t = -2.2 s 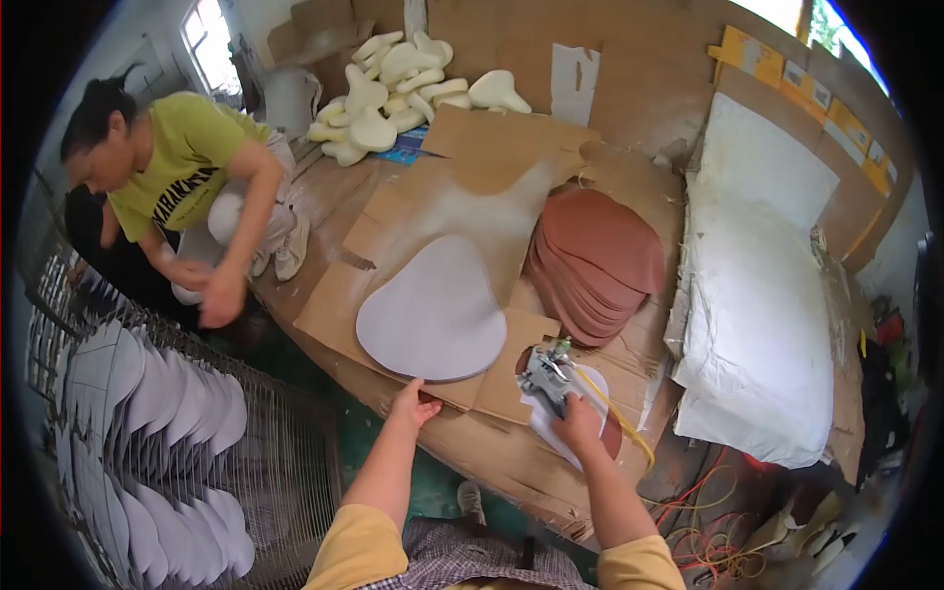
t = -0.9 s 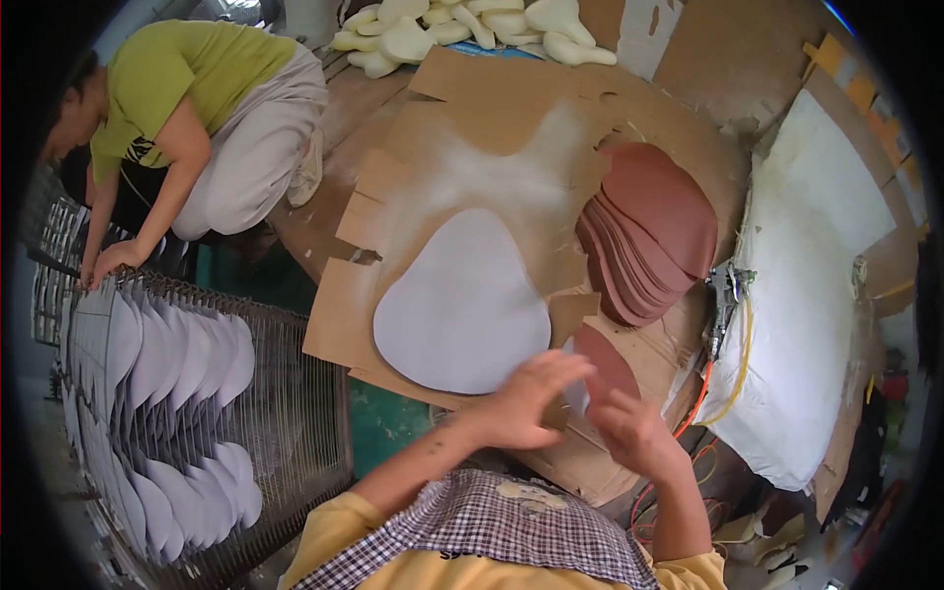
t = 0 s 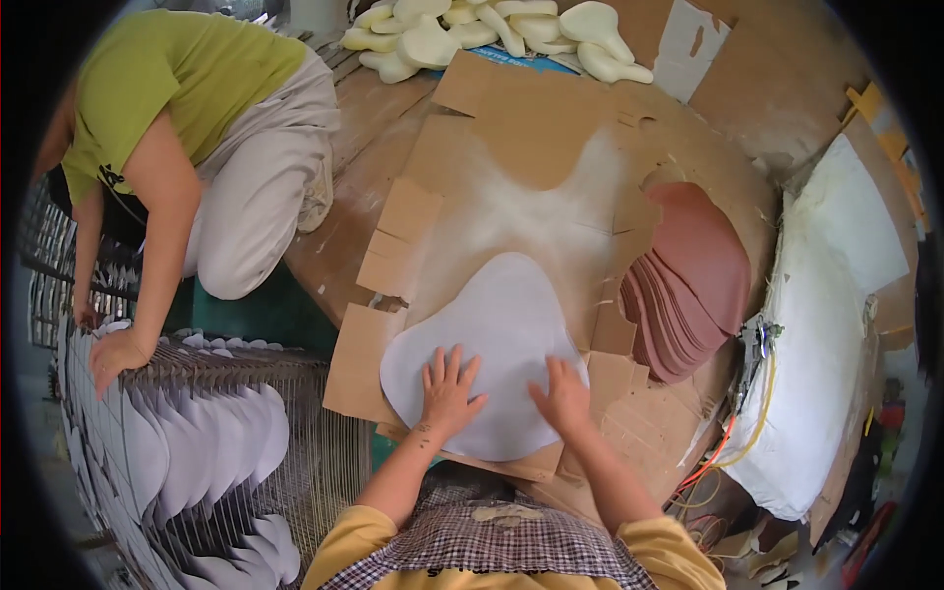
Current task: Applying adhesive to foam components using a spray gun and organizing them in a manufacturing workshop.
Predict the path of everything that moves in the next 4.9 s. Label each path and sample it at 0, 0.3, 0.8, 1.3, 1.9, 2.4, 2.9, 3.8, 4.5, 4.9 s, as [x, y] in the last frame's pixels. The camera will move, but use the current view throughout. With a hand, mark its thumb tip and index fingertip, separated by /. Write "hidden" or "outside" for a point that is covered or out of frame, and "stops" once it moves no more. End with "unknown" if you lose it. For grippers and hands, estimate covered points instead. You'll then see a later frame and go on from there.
bundle of brown gray-backed covers: [693, 265] [693, 265] [698, 258] [700, 251] [691, 251] [701, 268] [690, 269] [717, 321] [503, 356] [492, 358]
bundle of brown gray-backed covers: [664, 324] [664, 324] [664, 324] [663, 319] [668, 311] [662, 317] [662, 317] [662, 317] [662, 317] [694, 294]
left hand: [483, 398]/[475, 359] [505, 395]/[485, 358] [621, 339]/[617, 318] [642, 327]/[632, 329] [654, 347]/[645, 331] [636, 389]/[630, 373] [658, 352]/[651, 337] [715, 342]/[728, 309] [446, 370]/[424, 335] [419, 374]/[407, 332]
right hand: [535, 386]/[551, 359] [569, 382]/[570, 368] [704, 315]/[713, 297] [705, 307]/[708, 299] [696, 322]/[697, 298] [678, 340]/[686, 318] [671, 370]/[686, 327] [781, 351]/[780, 334] [549, 303]/[540, 268] [672, 370]/[685, 348]

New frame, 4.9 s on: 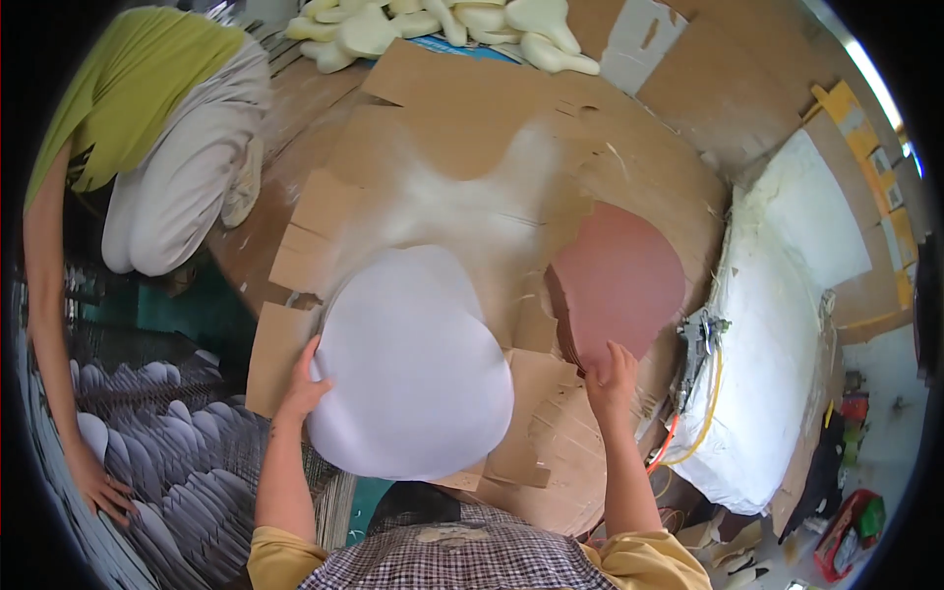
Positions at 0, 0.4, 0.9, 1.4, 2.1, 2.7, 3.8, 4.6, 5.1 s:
glue-stained cardboard sheet: [443, 229] [443, 229] [443, 229] [443, 229] [443, 229] [443, 229] [452, 243] [539, 297] [544, 295]
stack of gray saddle covers: [402, 358] [402, 358] [402, 358] [402, 358] [402, 358] [402, 358] [395, 381] [524, 407] [529, 421]
bundle of brown gray-backed covers: [617, 288] [615, 279] [611, 276] [648, 223] [393, 396] [392, 350] hidden hidden hidden
left hand: [332, 383]/[318, 339] [385, 390]/[370, 349] [400, 403]/[389, 364] [495, 356]/[467, 277] [338, 403]/[322, 355] [274, 420]/[288, 440] [321, 421]/[330, 417] [434, 478]/[450, 483] [495, 512]/[483, 492]
right hand: [597, 367]/[609, 344] [583, 376]/[587, 336] [589, 355]/[590, 329] [737, 263]/[725, 229] [445, 269]/[422, 224] [552, 369]/[571, 364] [505, 435]/[506, 427] [620, 443]/[622, 445] [620, 443]/[627, 439]

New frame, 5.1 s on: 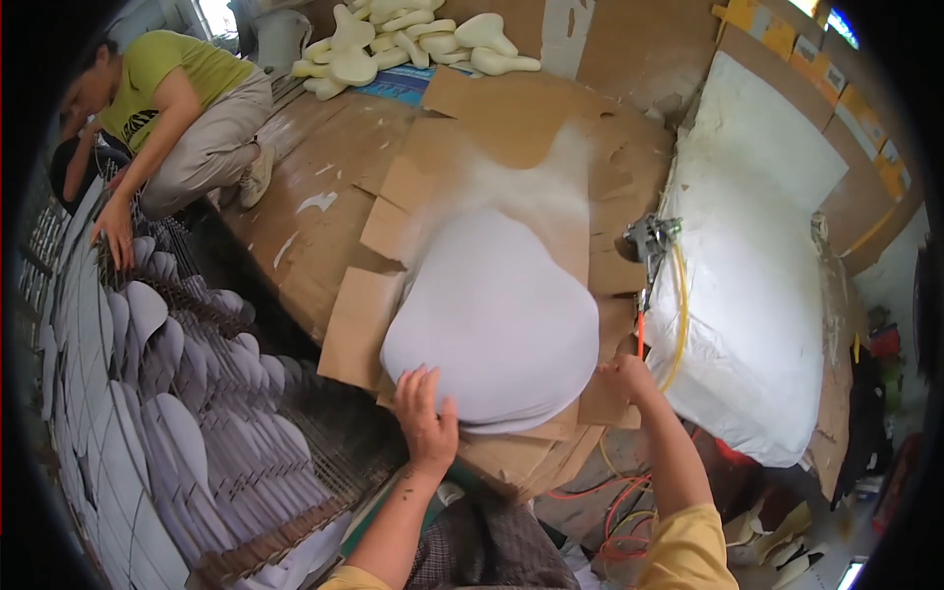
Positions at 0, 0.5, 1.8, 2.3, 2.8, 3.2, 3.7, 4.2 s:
metal spray gun: [651, 240] [639, 232] outside [770, 575] [778, 556] [760, 561] [764, 544] [746, 575]
left hand: [450, 399]/[436, 373] [484, 385]/[478, 356] [403, 473]/[398, 459] [407, 458]/[403, 443] [392, 389]/[390, 379] [407, 368]/[396, 348] [407, 360]/[400, 348] [403, 359]/[401, 358]
right hand: [604, 368]/[613, 367] [627, 254]/[637, 233] outside/[764, 540] [732, 582]/[766, 512] [733, 579]/[761, 499] [724, 583]/[745, 515] [725, 567]/[744, 509] outside/[736, 533]

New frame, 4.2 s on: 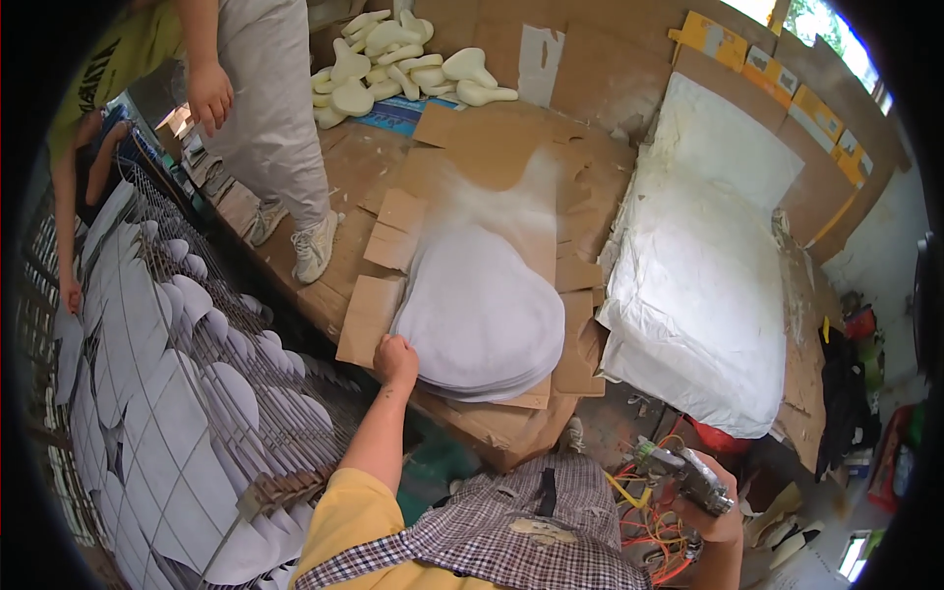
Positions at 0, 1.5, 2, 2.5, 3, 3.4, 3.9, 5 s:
metal spray gun: [690, 475] [718, 473] [687, 436] [691, 475] [705, 421] [692, 446] [710, 441] [698, 455]
gray saddle cover with brown underside: [479, 308] [275, 287] [95, 182] [95, 182] hidden hidden hidden hidden
gray saddle cover with brown underside: hidden [474, 310] [474, 310] [474, 310] [474, 310] [474, 308] [475, 308] [461, 294]
left hand: [406, 348]/[404, 348] [205, 245]/[212, 226] [250, 307]/[254, 291] [355, 355]/[351, 347] [406, 362]/[402, 353] [409, 355]/[400, 342] [408, 349]/[406, 347] [416, 307]/[405, 287]
right hand: [673, 504]/[679, 449] [691, 497]/[706, 442] [652, 468]/[661, 408] [670, 507]/[674, 450] [678, 442]/[688, 389] [670, 480]/[673, 425] [684, 465]/[693, 411] [679, 481]/[681, 437]

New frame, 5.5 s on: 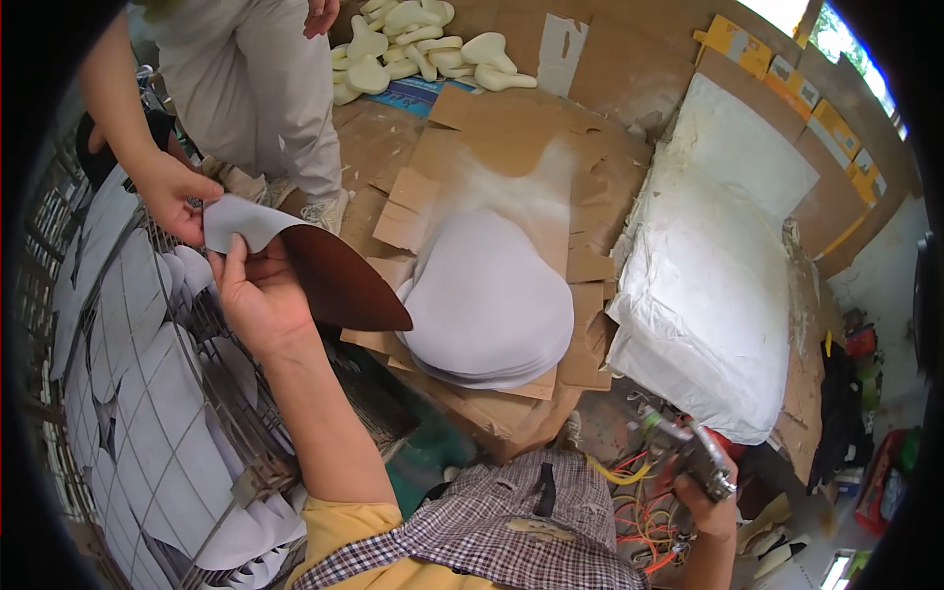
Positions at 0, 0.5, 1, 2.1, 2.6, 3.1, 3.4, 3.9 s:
metal spray gun: [701, 456] [664, 468] [697, 413] [669, 426] [695, 433] [684, 447] [675, 460] [704, 466]
gray saddle cover with brown underside: [307, 263] [77, 393] [77, 393] [77, 393] [77, 393] hidden hidden hidden
gray saddle cover with brown underside: [487, 295] [487, 295] [487, 295] [490, 294] [489, 293] [455, 266] [327, 228] [300, 228]
left hand: [235, 238]/[218, 215] [248, 284]/[232, 269] [342, 327]/[328, 314] [417, 334]/[412, 323] [423, 326]/[409, 314] [423, 250]/[406, 223] [264, 194]/[236, 176] [209, 203]/[186, 188]
right hand: [675, 483]/[688, 427] [639, 501]/[644, 442] [674, 436]/[686, 393] [651, 461]/[655, 406] [672, 457]/[682, 408] [669, 466]/[674, 423] [658, 488]/[661, 438] [683, 488]/[696, 436]

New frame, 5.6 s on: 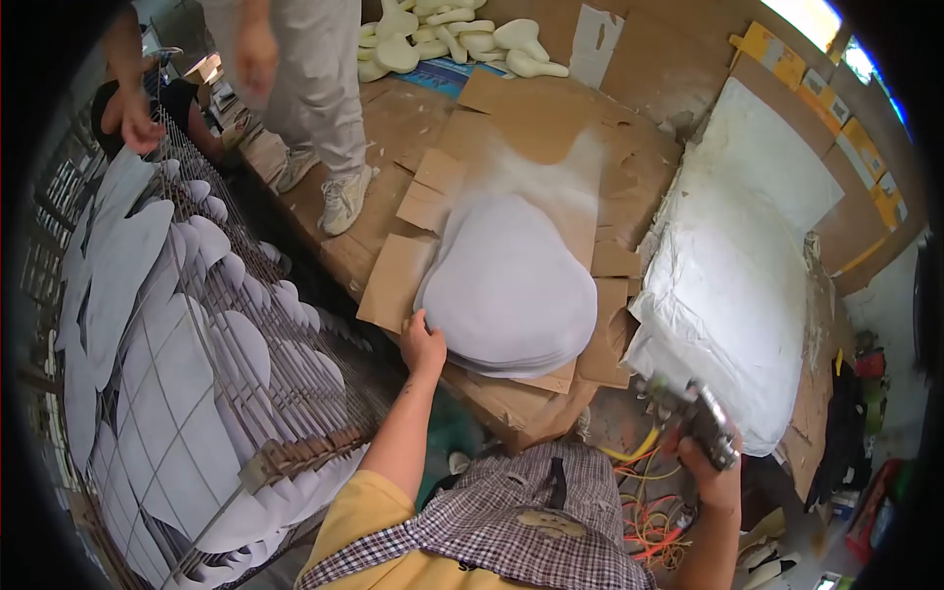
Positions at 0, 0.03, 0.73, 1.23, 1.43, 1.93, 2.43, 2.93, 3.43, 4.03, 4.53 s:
metal spray gun: [704, 420] [696, 430] [716, 441] [713, 451] [696, 479] [696, 455] [667, 453] [669, 459] [692, 479] [693, 493] [657, 482]
gray saddle cover with brown underside: [509, 280] [509, 280] [514, 282] [514, 282] [519, 283] [536, 275] [508, 307] [109, 521] stops
left hand: [433, 328]/[424, 314] [433, 328]/[422, 313] [429, 322]/[421, 315] [430, 317]/[425, 315] [440, 315]/[434, 316] [442, 279]/[441, 270] [446, 226]/[437, 192] [403, 236]/[395, 208] [400, 346]/[403, 364] [411, 356]/[418, 354] [416, 356]/[419, 349]
right hand: [679, 449]/[688, 396] [676, 458]/[684, 404] [686, 471]/[699, 419] [686, 473]/[702, 423] [671, 501]/[683, 449] [682, 475]/[696, 434] [654, 468]/[648, 449] [658, 468]/[652, 460] [671, 497]/[691, 455] [666, 519]/[685, 463] [627, 513]/[640, 453]

